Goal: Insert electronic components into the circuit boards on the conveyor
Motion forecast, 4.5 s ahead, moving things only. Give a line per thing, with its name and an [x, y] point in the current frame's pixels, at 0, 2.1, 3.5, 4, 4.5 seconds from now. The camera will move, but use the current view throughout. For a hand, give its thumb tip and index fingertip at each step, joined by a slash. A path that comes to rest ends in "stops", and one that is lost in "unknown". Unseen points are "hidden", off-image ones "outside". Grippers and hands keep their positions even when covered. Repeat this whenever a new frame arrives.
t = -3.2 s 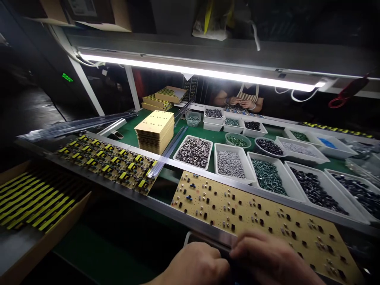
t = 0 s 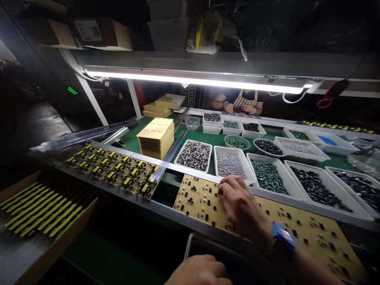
left hand: outside outside [205, 204]/[208, 210] [209, 203]/[213, 209] [220, 239]/[220, 233]

